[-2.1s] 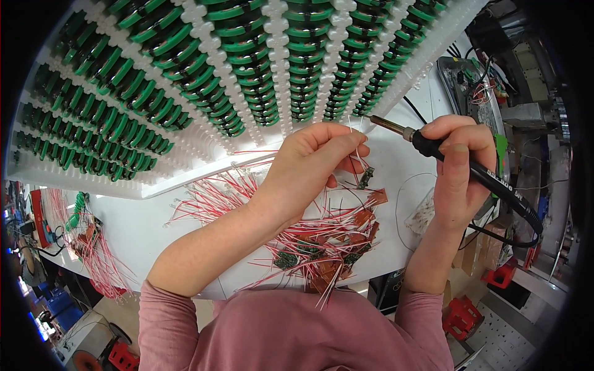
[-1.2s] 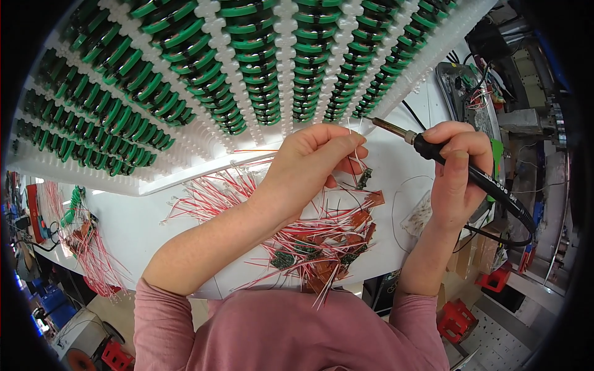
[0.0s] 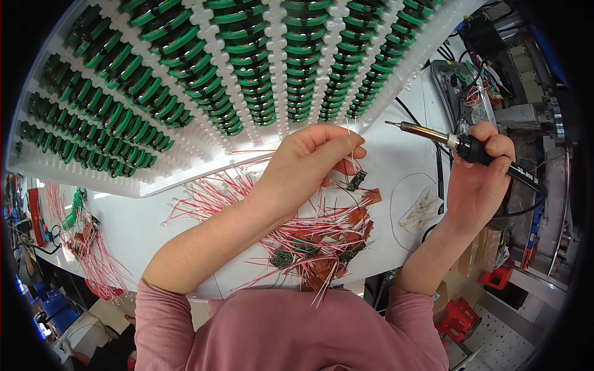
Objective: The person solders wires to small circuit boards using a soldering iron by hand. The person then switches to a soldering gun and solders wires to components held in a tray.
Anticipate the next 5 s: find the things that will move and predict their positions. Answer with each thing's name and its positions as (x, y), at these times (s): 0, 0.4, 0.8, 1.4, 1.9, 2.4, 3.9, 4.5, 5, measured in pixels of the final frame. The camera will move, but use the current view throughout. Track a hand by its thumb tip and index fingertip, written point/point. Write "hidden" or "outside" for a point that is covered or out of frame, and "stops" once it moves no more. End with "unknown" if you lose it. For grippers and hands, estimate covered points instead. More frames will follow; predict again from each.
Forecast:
black soldering iron: (477, 153) (456, 150) (441, 143) (430, 140) (418, 138) (412, 139) (406, 140) (400, 140) (400, 140)
small circuit board with red and white wires: (356, 180) (357, 180) (348, 177) (343, 178) (338, 178) (336, 178) (341, 178) (333, 180) (331, 180)
left hand: (354, 139)/(360, 145) (355, 137)/(362, 144) (352, 133)/(360, 146) (348, 130)/(355, 146) (342, 129)/(349, 147) (341, 129)/(348, 147) (335, 133)/(346, 145) (330, 132)/(338, 147) unknown
right hand: (506, 167)/(490, 143) (478, 156)/(466, 139) (453, 142)/(447, 131) (440, 137)/(437, 127) (428, 134)/(422, 124) (422, 135)/(419, 128) (414, 135)/(412, 127) (410, 136)/(407, 129) (406, 138)/(407, 129)

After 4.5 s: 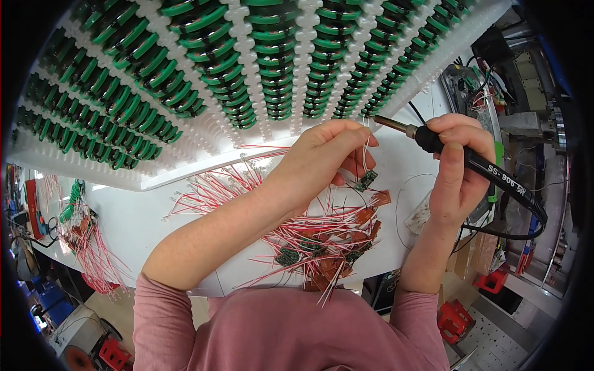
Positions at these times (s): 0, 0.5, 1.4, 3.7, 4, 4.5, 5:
black soldering iron: (444, 147) (443, 146) hidden (519, 286) (524, 299) hidden hidden
small round green speaker: (368, 113) (368, 113) (368, 113) hidden (65, 267) hidden hidden

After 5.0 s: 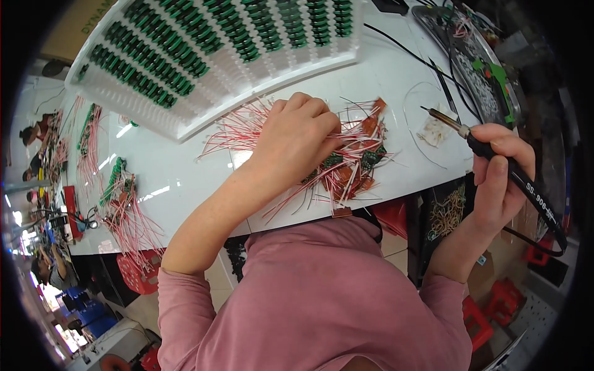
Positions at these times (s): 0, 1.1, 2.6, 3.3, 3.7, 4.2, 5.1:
black soldering iron: (489, 151) (512, 160) (449, 152) (475, 149) (471, 137) (482, 115) outside
small circuit board with red and white wires: hidden (421, 105) (375, 157) (386, 145) (389, 137) (347, 125) (347, 39)
left hand: (337, 139)/(334, 128) (427, 131)/(408, 64) (409, 138)/(401, 145) (425, 147)/(422, 134) (430, 134)/(427, 124) (369, 117)/(373, 108) (328, 27)/(333, 31)
right hand: (501, 155)/(498, 145) (483, 149)/(499, 133) (433, 172)/(428, 159) (439, 135)/(450, 116) (444, 126)/(447, 114) (452, 107)/(458, 95) outside

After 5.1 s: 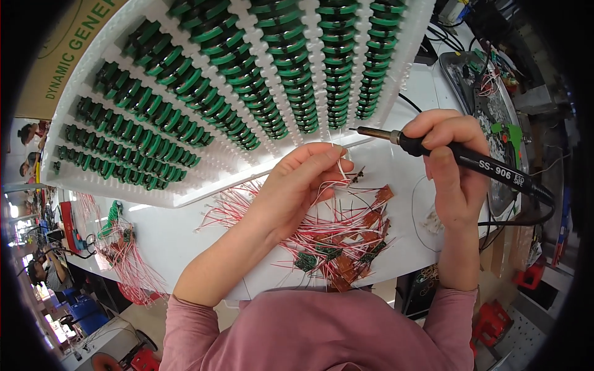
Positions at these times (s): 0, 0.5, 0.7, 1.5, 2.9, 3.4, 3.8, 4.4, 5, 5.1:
black soldering iron: (436, 149) (396, 135) (392, 132) (382, 130) (378, 131) (373, 138) (369, 146) (364, 147) (366, 142) (365, 142)
small circuit board with red and white wires: (357, 176) (343, 166) (342, 164) (337, 161) (335, 163) (334, 163) (332, 162) stops
left hand: (331, 151)/(339, 153) (319, 143)/(325, 145) (317, 142)/(324, 145) (313, 140)/(320, 143) (312, 141)/(320, 143) (311, 141)/(319, 143) (309, 141)/(317, 142) stops
right hand: (435, 153)/(431, 141) (395, 134)/(395, 124) (393, 131)/(392, 122) (383, 129)/(383, 121) (380, 133)/(382, 123) (372, 142)/(376, 128) (355, 156)/(365, 140) (350, 159)/(361, 143) (359, 149)/(368, 135) (359, 147)/(368, 134)

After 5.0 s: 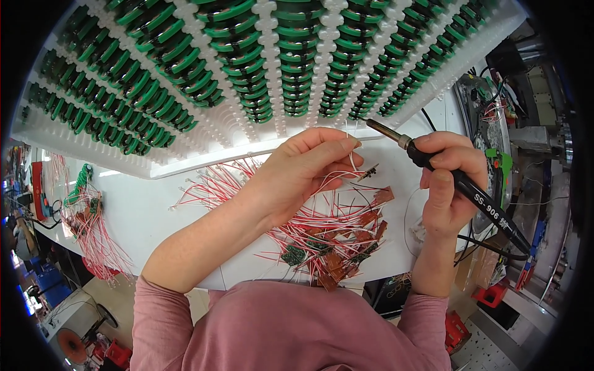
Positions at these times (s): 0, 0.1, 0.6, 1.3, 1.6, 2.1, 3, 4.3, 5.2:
black soldering iron: (439, 167) (439, 167) (441, 158) (443, 154) (445, 153) (442, 153) (443, 155) (437, 155) (430, 148)
right hand: (433, 173)/(440, 158) (434, 172)/(440, 157) (450, 163)/(448, 149) (461, 157)/(449, 143) (463, 155)/(449, 142) (459, 154)/(448, 141) (462, 157)/(450, 143) (453, 158)/(448, 145) (449, 148)/(437, 137)

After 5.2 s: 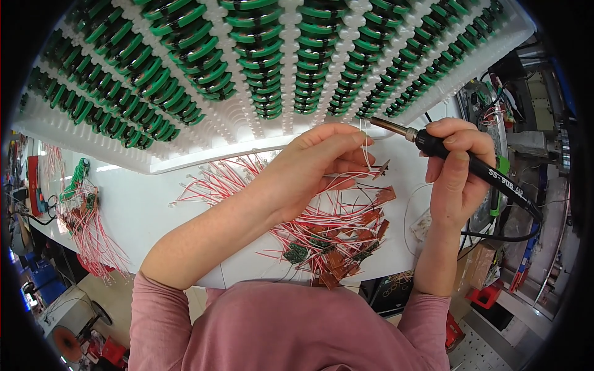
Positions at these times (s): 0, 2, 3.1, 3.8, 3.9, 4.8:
black soldering iron: (445, 151) (441, 153) (442, 158) (436, 169) (435, 172) (437, 177)
right hand: (464, 153)/(451, 141) (454, 156)/(450, 144) (456, 161)/(452, 148) (440, 176)/(444, 161) (431, 179)/(440, 163) (438, 185)/(445, 166)

